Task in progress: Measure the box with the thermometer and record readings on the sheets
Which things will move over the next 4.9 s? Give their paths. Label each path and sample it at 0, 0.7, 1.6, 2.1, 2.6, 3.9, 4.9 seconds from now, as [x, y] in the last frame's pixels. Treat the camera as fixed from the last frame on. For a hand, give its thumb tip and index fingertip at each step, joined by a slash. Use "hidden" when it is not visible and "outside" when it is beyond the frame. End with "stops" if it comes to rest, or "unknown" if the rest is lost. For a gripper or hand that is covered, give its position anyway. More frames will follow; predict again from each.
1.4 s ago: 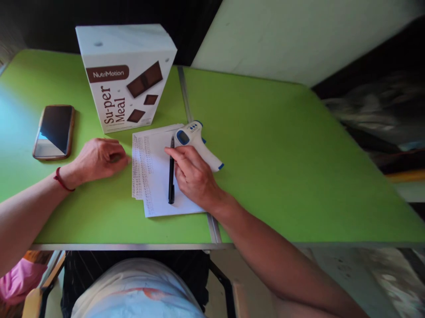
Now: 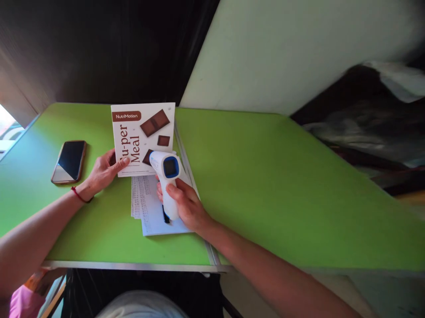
white Super Meal box: [143, 139] [145, 140] [144, 141] [138, 136] [127, 127] [128, 122] [128, 122]
black pen: [166, 217] [166, 217] [166, 217] [166, 217] [166, 217] [203, 203] [193, 204]
white and blue infrared thermometer: [167, 179] [163, 183] [160, 185] [178, 179] [179, 167] [193, 173] [193, 173]
left hand: [132, 160]/[131, 157] [134, 170]/[130, 158] [135, 172]/[129, 157] [129, 163]/[127, 157] [120, 155]/[109, 141] [147, 199]/[143, 182] [147, 204]/[145, 185]
right hand: [164, 184]/[160, 193] [154, 189]/[155, 195] [153, 195]/[154, 195] [162, 190]/[168, 188] [169, 176]/[173, 170] [170, 189]/[168, 185] [158, 199]/[161, 202]

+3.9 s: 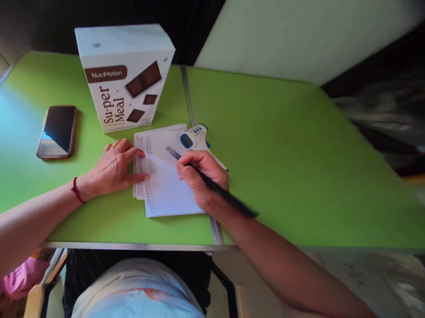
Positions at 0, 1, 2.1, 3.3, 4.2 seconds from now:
black pen: [211, 183] [197, 183] [200, 181] stops
right hand: [175, 168]/[172, 162] [159, 178]/[162, 181] [162, 176]/[164, 180] stops

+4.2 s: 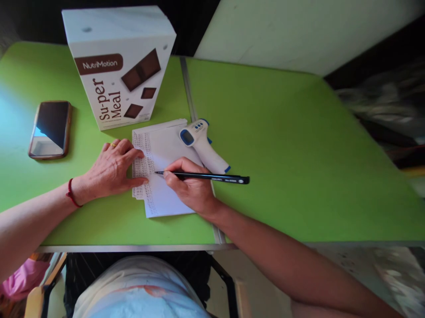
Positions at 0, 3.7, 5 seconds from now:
white Super Meal box: [120, 70] [113, 73] [137, 93]
black pen: [202, 177] [181, 200] [181, 200]
white and blue infrared thermometer: [203, 146] [203, 146] [161, 155]
left hand: [143, 180]/[141, 159] [114, 123]/[109, 114] [126, 138]/[123, 125]
right hand: [163, 172]/[165, 177] [187, 137]/[199, 119] [151, 160]/[154, 167]

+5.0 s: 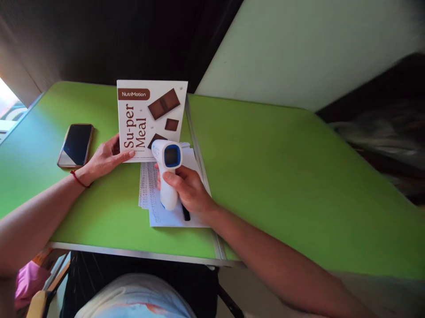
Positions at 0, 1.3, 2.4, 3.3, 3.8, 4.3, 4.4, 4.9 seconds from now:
white Super Meal box: [151, 119] [151, 119] [151, 119] [150, 113] [125, 102] [127, 107] stops
black pen: [185, 210] [185, 210] [185, 210] [185, 210] [185, 210] [185, 210] [185, 210] [187, 190]
white and blue infrared thermometer: [168, 170] [165, 170] [165, 170] [214, 142] [210, 156] [207, 157] [207, 157] [211, 159]
left hand: [139, 154]/[137, 143] [138, 156]/[135, 145] [137, 158]/[133, 144] [133, 150]/[128, 136] [118, 139]/[103, 120] [114, 136]/[91, 111] [120, 140]/[96, 110] [158, 238]/[171, 196]
right hand: [160, 172]/[161, 180] [159, 173]/[157, 179] [154, 177]/[158, 181] [198, 146]/[194, 154] [198, 163]/[209, 165] [198, 161]/[209, 162] [197, 161]/[206, 162] [176, 183]/[173, 178]

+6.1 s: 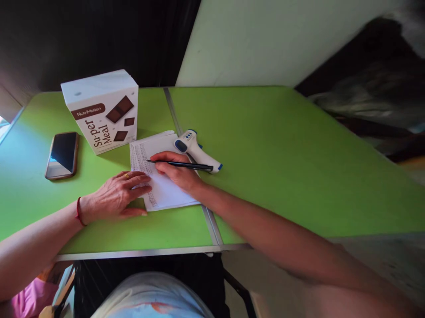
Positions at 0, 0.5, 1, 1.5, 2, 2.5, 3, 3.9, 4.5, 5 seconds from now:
black pen: [181, 164] [188, 173] [184, 175] [181, 177] [181, 177] [182, 176] [184, 176] [184, 176] stops
right hand: [155, 163]/[150, 162] [160, 178]/[163, 174] [158, 177]/[164, 181] [156, 178]/[162, 182] [157, 179]/[162, 182] [156, 177]/[162, 181] [157, 177]/[163, 182] [155, 177]/[164, 180] stops

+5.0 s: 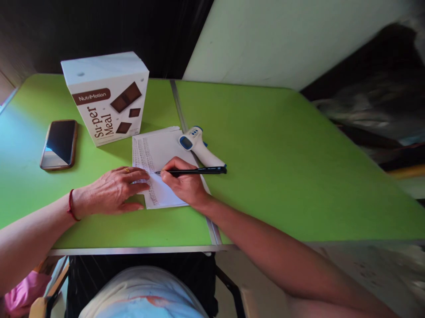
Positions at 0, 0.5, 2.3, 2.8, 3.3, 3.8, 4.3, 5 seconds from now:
white Super Meal box: [108, 99] [108, 99] [108, 99] [108, 99] [106, 102] [118, 106] [126, 119] [130, 121]
black pen: [191, 171] [190, 171] [174, 171] [172, 173] [172, 173] [172, 173] [172, 173] hidden
white and blue infrared thermometer: [201, 148] [201, 148] [201, 148] [201, 148] [201, 148] [201, 148] [193, 143] [157, 168]
right hand: [157, 171]/[166, 176] [157, 171]/[165, 176] [179, 161]/[159, 156] [159, 176]/[158, 156] [155, 195]/[153, 158] [156, 194]/[155, 161] [184, 150]/[192, 149] [147, 174]/[147, 179]

